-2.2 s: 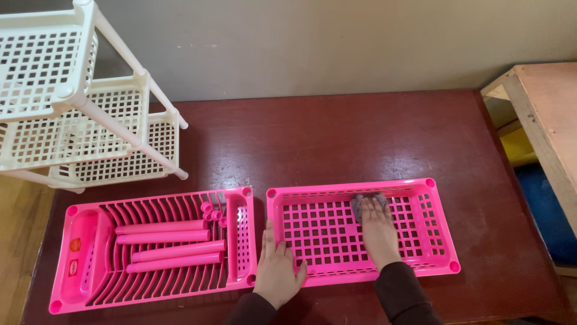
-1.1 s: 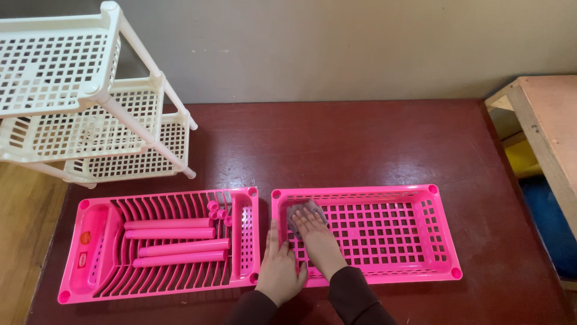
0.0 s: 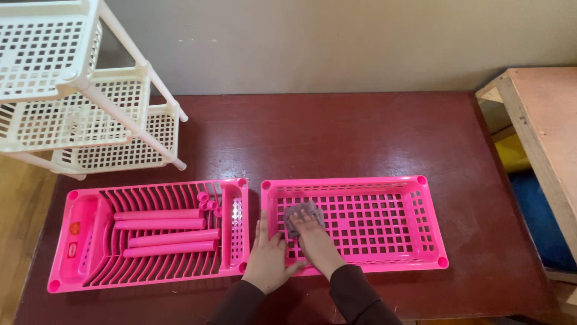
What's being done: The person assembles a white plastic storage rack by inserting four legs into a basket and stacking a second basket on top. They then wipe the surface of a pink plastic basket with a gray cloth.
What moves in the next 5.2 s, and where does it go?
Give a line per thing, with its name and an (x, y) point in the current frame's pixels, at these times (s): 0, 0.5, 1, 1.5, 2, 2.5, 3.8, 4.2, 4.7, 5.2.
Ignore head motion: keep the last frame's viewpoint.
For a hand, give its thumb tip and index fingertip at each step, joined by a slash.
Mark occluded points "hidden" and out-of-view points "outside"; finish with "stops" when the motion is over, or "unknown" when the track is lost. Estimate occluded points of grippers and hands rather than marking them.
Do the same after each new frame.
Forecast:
gray cloth: (303, 218) (309, 217) (403, 214) (333, 220) (294, 222) (366, 219) (346, 230) (409, 228) (308, 233) (348, 237)
left hand: (305, 264)/(281, 240) (305, 279)/(275, 243) (305, 280)/(277, 243) (305, 279)/(278, 245) (306, 276)/(280, 237) (307, 280)/(275, 248) (303, 283)/(281, 215) stops
right hand: (306, 235)/(294, 216) (311, 231)/(302, 216) (397, 226)/(399, 209) (334, 237)/(326, 218) (295, 235)/(283, 222) (367, 229)/(361, 216) (349, 244)/(343, 229) (408, 240)/(408, 226) (309, 249)/(301, 236) (352, 248)/(348, 239)

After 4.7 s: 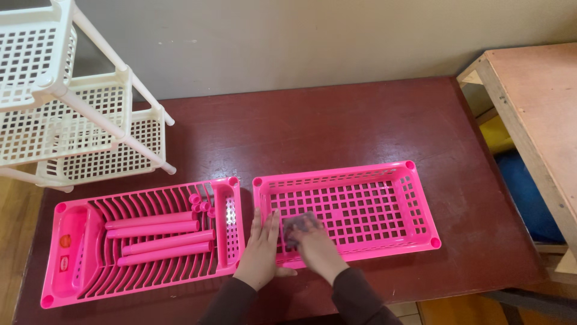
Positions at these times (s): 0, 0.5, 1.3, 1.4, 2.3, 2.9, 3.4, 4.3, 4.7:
gray cloth: (300, 229) (340, 230) (291, 241) (292, 242) (304, 250) (285, 255) (316, 249) (366, 241) (354, 242)
left hand: (294, 275)/(275, 214) (294, 276)/(271, 214) (291, 274)/(272, 216) (283, 262)/(274, 211) (296, 274)/(272, 212) (291, 267)/(274, 212) (282, 257)/(276, 211) (301, 273)/(276, 211) (317, 267)/(312, 227)
right hand: (302, 245)/(293, 232) (344, 240)/(340, 231) (294, 250)/(284, 248) (280, 265)/(279, 259) (308, 256)/(304, 248) (288, 260)/(283, 247) (281, 258)/(283, 257) (371, 244)/(366, 246) (358, 246)/(355, 242)

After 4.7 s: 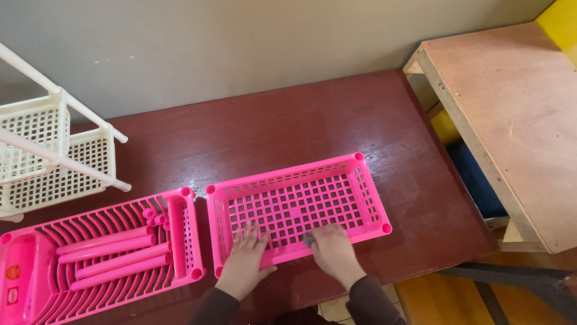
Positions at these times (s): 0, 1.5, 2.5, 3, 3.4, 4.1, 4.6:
gray cloth: (310, 238) (315, 245) (326, 241) (358, 231) (350, 234) (374, 228) (374, 202)
left hand: (274, 268)/(267, 228) (295, 262)/(281, 252) (301, 262)/(281, 251) (301, 261)/(281, 251) (302, 260)/(281, 250) (303, 261)/(281, 254) (304, 262)/(287, 254)
right hand: (314, 242)/(312, 239) (312, 267)/(302, 247) (325, 262)/(314, 244) (352, 247)/(343, 227) (351, 254)/(340, 234) (375, 244)/(367, 226) (377, 218)/(378, 198)

